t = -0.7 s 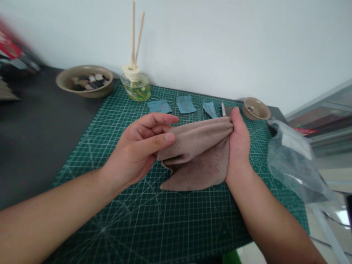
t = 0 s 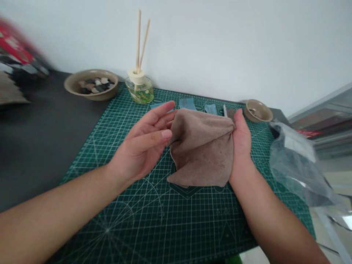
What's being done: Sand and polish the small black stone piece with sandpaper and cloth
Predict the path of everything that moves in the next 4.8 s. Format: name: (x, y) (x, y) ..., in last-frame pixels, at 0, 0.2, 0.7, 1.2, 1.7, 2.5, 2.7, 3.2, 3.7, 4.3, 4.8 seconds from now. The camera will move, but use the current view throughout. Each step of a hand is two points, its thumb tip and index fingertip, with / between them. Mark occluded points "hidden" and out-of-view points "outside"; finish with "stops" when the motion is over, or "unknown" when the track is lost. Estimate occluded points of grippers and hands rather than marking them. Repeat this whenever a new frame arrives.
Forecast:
brown polishing cloth: (202, 149) (202, 149) (202, 150) (195, 166) (190, 179) (184, 174) (185, 174) (184, 173) (196, 171) stops
small dark gray stone: hidden hidden hidden hidden hidden hidden hidden hidden (196, 138) (188, 140) (186, 144)
left hand: (175, 133)/(177, 106) (174, 133)/(177, 107) (175, 135)/(182, 113) (189, 147)/(190, 134) (174, 139)/(184, 138) (111, 87)/(93, 82) unknown
right hand: (241, 104)/(208, 113) (240, 105)/(207, 115) (247, 102)/(209, 122) (196, 123)/(201, 138) (182, 148)/(179, 150) (180, 148)/(179, 151) (180, 148)/(178, 150) (180, 147)/(178, 148) (196, 134)/(195, 136) (194, 128)/(194, 137) (196, 134)/(193, 143)

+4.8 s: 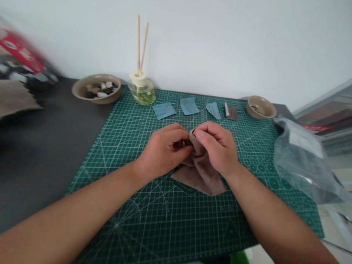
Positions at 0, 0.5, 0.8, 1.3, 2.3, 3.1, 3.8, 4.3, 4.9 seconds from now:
brown polishing cloth: (199, 169) (197, 168) (196, 169) (195, 163) (200, 162) (193, 156) (192, 160) stops
small dark gray stone: (187, 143) (179, 140) (179, 141) (188, 139) (195, 141) (100, 75) hidden hidden hidden
left hand: (188, 145)/(191, 148) (187, 141)/(189, 144) (186, 142)/(188, 144) (195, 147)/(192, 142) (195, 153)/(199, 136) (114, 84)/(102, 78) unknown
right hand: (196, 132)/(194, 142) (185, 138)/(188, 135) (183, 139)/(186, 139) (189, 135)/(195, 139) (205, 125)/(206, 137) (197, 127)/(200, 138) (190, 132)/(194, 143) (186, 136)/(189, 145) (186, 137)/(188, 143)

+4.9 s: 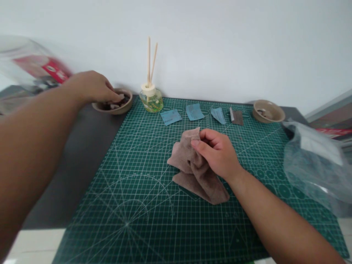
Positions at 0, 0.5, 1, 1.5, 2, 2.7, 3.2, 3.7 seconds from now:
brown polishing cloth: (196, 166) (201, 169) (202, 173) stops
small black stone piece: hidden (177, 126) (199, 135) (195, 138) (194, 140) (194, 144) (195, 140) (196, 140)
left hand: (123, 98)/(111, 94) (170, 130)/(172, 122) (200, 142)/(199, 133) (194, 142)/(195, 135) (195, 147)/(195, 138) (196, 153)/(196, 145) (198, 141)/(190, 140) (197, 148)/(195, 139)
right hand: (191, 142)/(193, 148) (201, 132)/(201, 130) (198, 139)/(191, 131) (196, 140)/(192, 127) (194, 147)/(195, 131) (194, 148)/(196, 131) (197, 145)/(198, 132) (198, 144)/(197, 135)

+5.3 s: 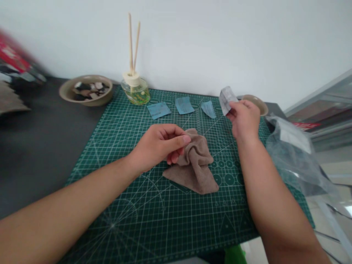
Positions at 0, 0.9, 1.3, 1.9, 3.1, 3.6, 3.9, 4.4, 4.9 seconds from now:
small black stone piece: hidden (180, 131) (182, 132) (186, 133) (185, 133) (185, 134) (185, 135) (183, 136) (183, 133)
dark brown sandpaper piece: hidden (190, 129) (188, 123) (200, 119) (200, 124) (201, 123) (200, 125) (204, 120) (200, 122)
left hand: (193, 139)/(186, 145) (183, 124)/(180, 132) (178, 128)/(175, 124) (190, 138)/(191, 129) (191, 140)/(186, 130) (189, 141)/(185, 131) (189, 142)/(185, 132) (186, 143)/(186, 131) (186, 139)/(188, 128)

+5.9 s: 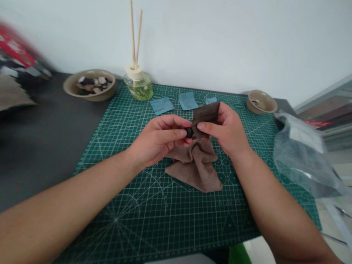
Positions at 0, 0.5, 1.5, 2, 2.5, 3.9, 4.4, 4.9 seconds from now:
dark brown sandpaper piece: (205, 117) (205, 117) (202, 116) (202, 116) (202, 116) (236, 106) stops
left hand: (191, 135)/(191, 126) (190, 136)/(190, 124) (192, 139)/(187, 129) (195, 141)/(190, 132) (195, 141)/(194, 133) (195, 144)/(195, 139) stops
right hand: (196, 126)/(202, 114) (197, 125)/(202, 114) (196, 128)/(201, 117) (194, 128)/(201, 118) (195, 128)/(201, 117) (235, 103)/(241, 96) (233, 103)/(235, 98) (212, 113)/(211, 111)

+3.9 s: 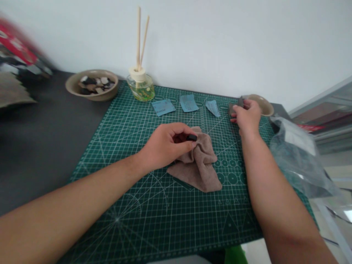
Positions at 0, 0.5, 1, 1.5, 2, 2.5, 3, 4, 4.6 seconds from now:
small black stone piece: (192, 137) (192, 138) (193, 139) (192, 140) (191, 138) hidden hidden (197, 151) hidden
curled blue sandpaper piece: (213, 108) (213, 108) (213, 107) (208, 112) (228, 98) (191, 128) (193, 135) (218, 125) (229, 140)
left hand: (197, 145)/(197, 141) (197, 146)/(197, 141) (197, 146)/(197, 142) (196, 146)/(197, 141) (196, 145)/(197, 140) (194, 142)/(192, 141) (195, 145)/(190, 147) (196, 153)/(203, 147) (197, 170)/(218, 171)
right hand: (234, 107)/(239, 100) (232, 106)/(234, 102) (211, 115)/(211, 113) (210, 118)/(210, 118) (225, 117)/(229, 118) (202, 140)/(203, 137) (193, 136)/(195, 131) (216, 131)/(216, 119) (218, 145)/(221, 132)

